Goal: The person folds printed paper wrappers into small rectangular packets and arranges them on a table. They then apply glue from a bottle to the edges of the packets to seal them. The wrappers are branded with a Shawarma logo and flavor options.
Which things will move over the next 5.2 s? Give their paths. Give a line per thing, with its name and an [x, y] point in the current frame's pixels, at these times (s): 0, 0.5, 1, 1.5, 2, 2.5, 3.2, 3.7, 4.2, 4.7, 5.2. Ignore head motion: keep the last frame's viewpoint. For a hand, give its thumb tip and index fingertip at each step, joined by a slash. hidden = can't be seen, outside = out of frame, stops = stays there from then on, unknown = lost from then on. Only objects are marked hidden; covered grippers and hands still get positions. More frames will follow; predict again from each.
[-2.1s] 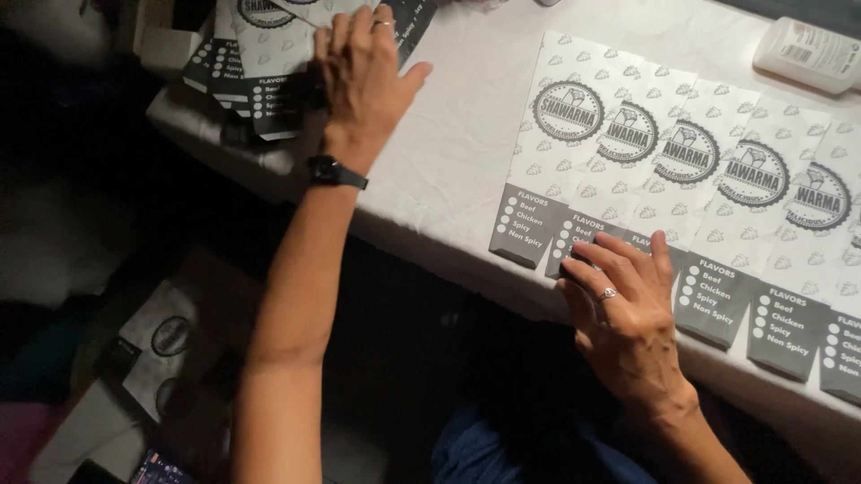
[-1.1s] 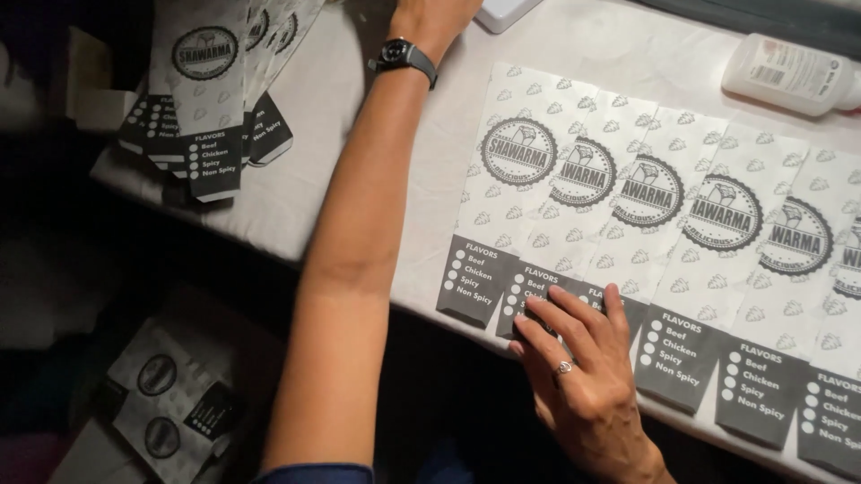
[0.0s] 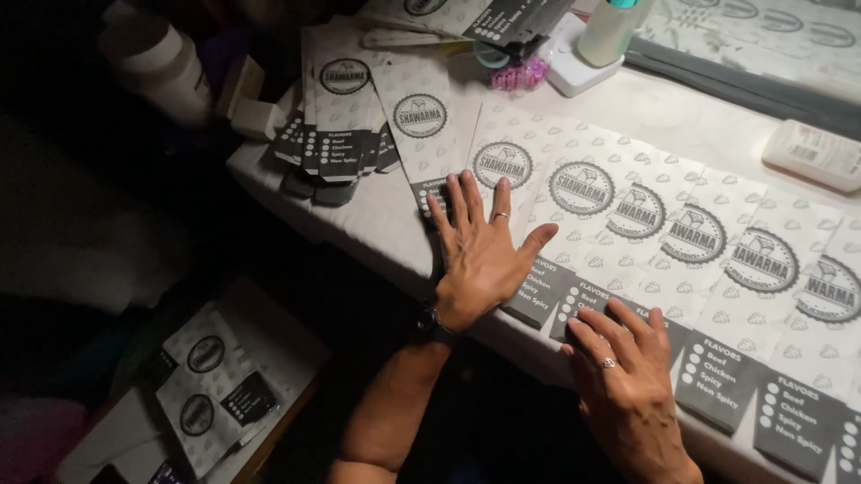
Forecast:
shawarma paper wrapper: [499, 186] [509, 206] [520, 196] [516, 196] [518, 195] [527, 197] stops
shawarma paper wrapper: [424, 137] [424, 137] [424, 137] [424, 137] [424, 137] [448, 157] [465, 168] [468, 174] [473, 174] [482, 177] [482, 177]
shawarma paper wrapper: [346, 100] [346, 100] [346, 100] [346, 100] [346, 100] [346, 100] [346, 100] [346, 100] [346, 100] [350, 107] [434, 157]
left hand: [551, 222]/[499, 174] [460, 256]/[467, 238] [479, 291]/[484, 261] [459, 288]/[466, 275] [454, 251]/[465, 242] [443, 266]/[444, 246] [417, 270]/[415, 247] [419, 261]/[417, 255] [402, 231]/[412, 230] [355, 163]/[356, 156] [433, 235]/[414, 209]
right hand: [568, 351]/[572, 326] [566, 347]/[576, 322] [492, 310]/[496, 288] [478, 297]/[476, 295] [483, 290]/[478, 287] [491, 302]/[479, 280] [444, 275]/[438, 261] [427, 268]/[432, 266] [441, 268]/[442, 274] [445, 267]/[445, 272] [448, 267]/[438, 261]

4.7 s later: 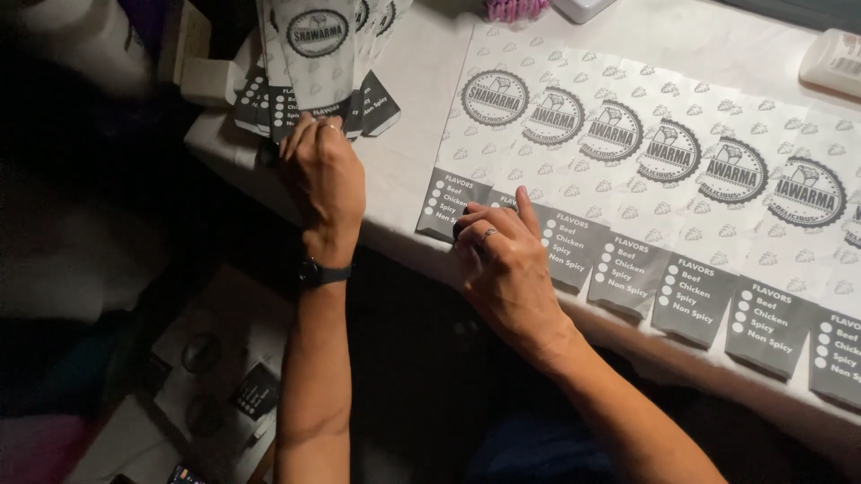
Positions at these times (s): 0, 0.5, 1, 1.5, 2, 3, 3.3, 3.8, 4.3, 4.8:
white glue bottle with red nozzle: [834, 63] [834, 63] [834, 63] [834, 63] [834, 63] outside outside outside outside outside
shawarma paper wrapper: [320, 60] [434, 114] [423, 116] [425, 117] [434, 113] [488, 111] [488, 111] hidden hidden hidden
left hand: [337, 129]/[337, 121] [442, 207]/[417, 179] [397, 231]/[387, 204] [381, 221]/[383, 210] [397, 212]/[386, 198] [437, 218]/[423, 200] [631, 264]/[630, 265] outside outside outside
right hand: [460, 242]/[462, 247] [462, 241]/[452, 235] [445, 242]/[432, 225] [393, 224]/[400, 226] [409, 219]/[411, 221] outside/[858, 51] outside outside outside outside

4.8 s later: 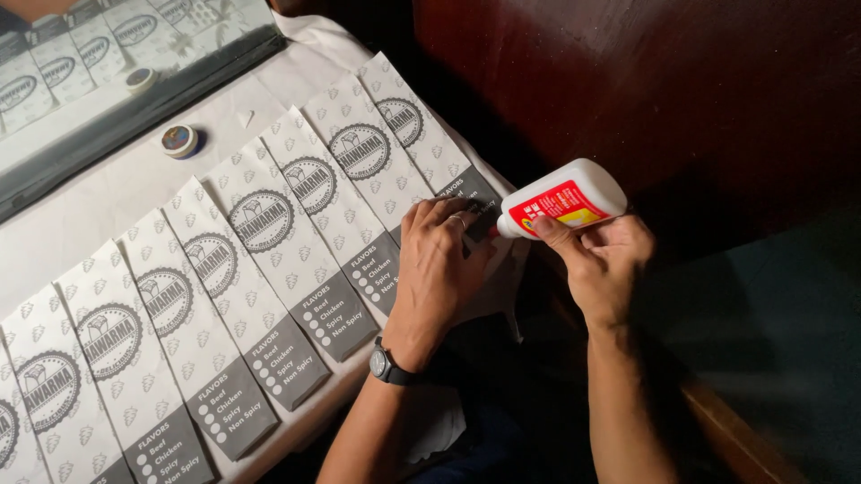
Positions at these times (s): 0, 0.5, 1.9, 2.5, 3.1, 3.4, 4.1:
white glue bottle with red nozzle: [560, 202] [560, 203] [600, 191] [529, 236] [552, 235] [501, 253] [523, 252]
left hand: [496, 247]/[479, 223] [496, 254]/[477, 224] [463, 228]/[475, 225] [457, 283]/[440, 264] [445, 274]/[438, 265] [441, 273]/[447, 268] [391, 308]/[397, 302]
right hand: [530, 223]/[565, 200] [528, 222]/[564, 199] [576, 203]/[617, 185] [511, 264]/[539, 227] [534, 259]/[566, 222] [486, 279]/[514, 239] [516, 262]/[531, 259]

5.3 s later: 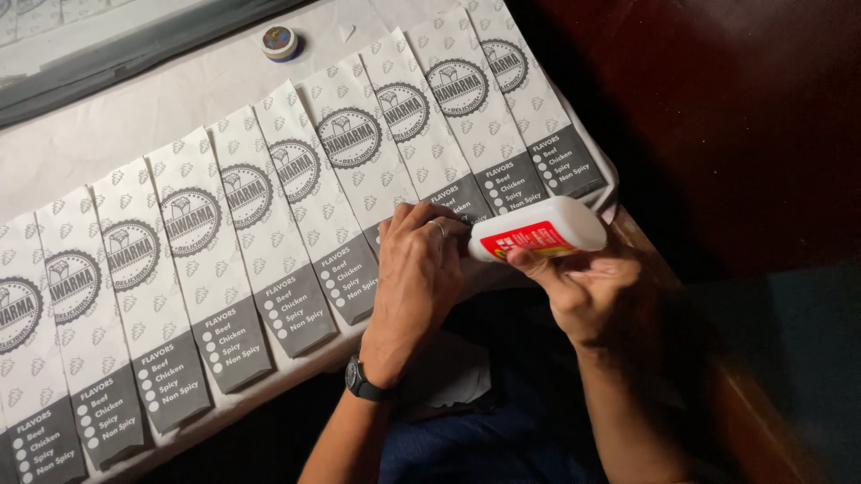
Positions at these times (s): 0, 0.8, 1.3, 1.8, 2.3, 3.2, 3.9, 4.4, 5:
white glue bottle with red nozzle: [537, 231] [522, 241] [513, 243] [479, 254] [506, 249] [482, 257] [480, 252] [390, 290] [420, 269]
left hand: [457, 241]/[468, 243] [421, 291]/[411, 267] [422, 289]/[411, 269] [400, 269]/[410, 270] [356, 301]/[357, 302] [362, 314]/[355, 307] [310, 313]/[338, 301] [304, 361]/[290, 340] [299, 345]/[291, 340]
right hand: [538, 257]/[578, 222] [503, 257]/[531, 233] [503, 261]/[542, 221] [509, 254]/[553, 223] [489, 262]/[535, 205] [472, 279]/[514, 233] [460, 270]/[491, 235] [399, 306]/[416, 296] [400, 304]/[422, 274]

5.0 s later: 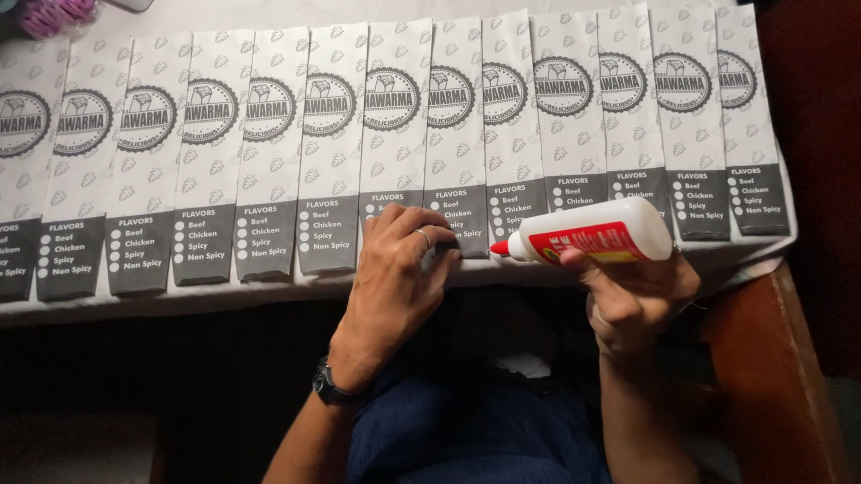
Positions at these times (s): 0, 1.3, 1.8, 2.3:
white glue bottle with red nozzle: [588, 235] [479, 235] [502, 229] [452, 236]
left hand: [453, 255]/[452, 247] [389, 286]/[391, 251] [387, 268]/[389, 253] [361, 249]/[385, 253]
right hand: [549, 259]/[587, 240] [461, 266]/[494, 252] [470, 264]/[506, 242] [438, 268]/[468, 244]

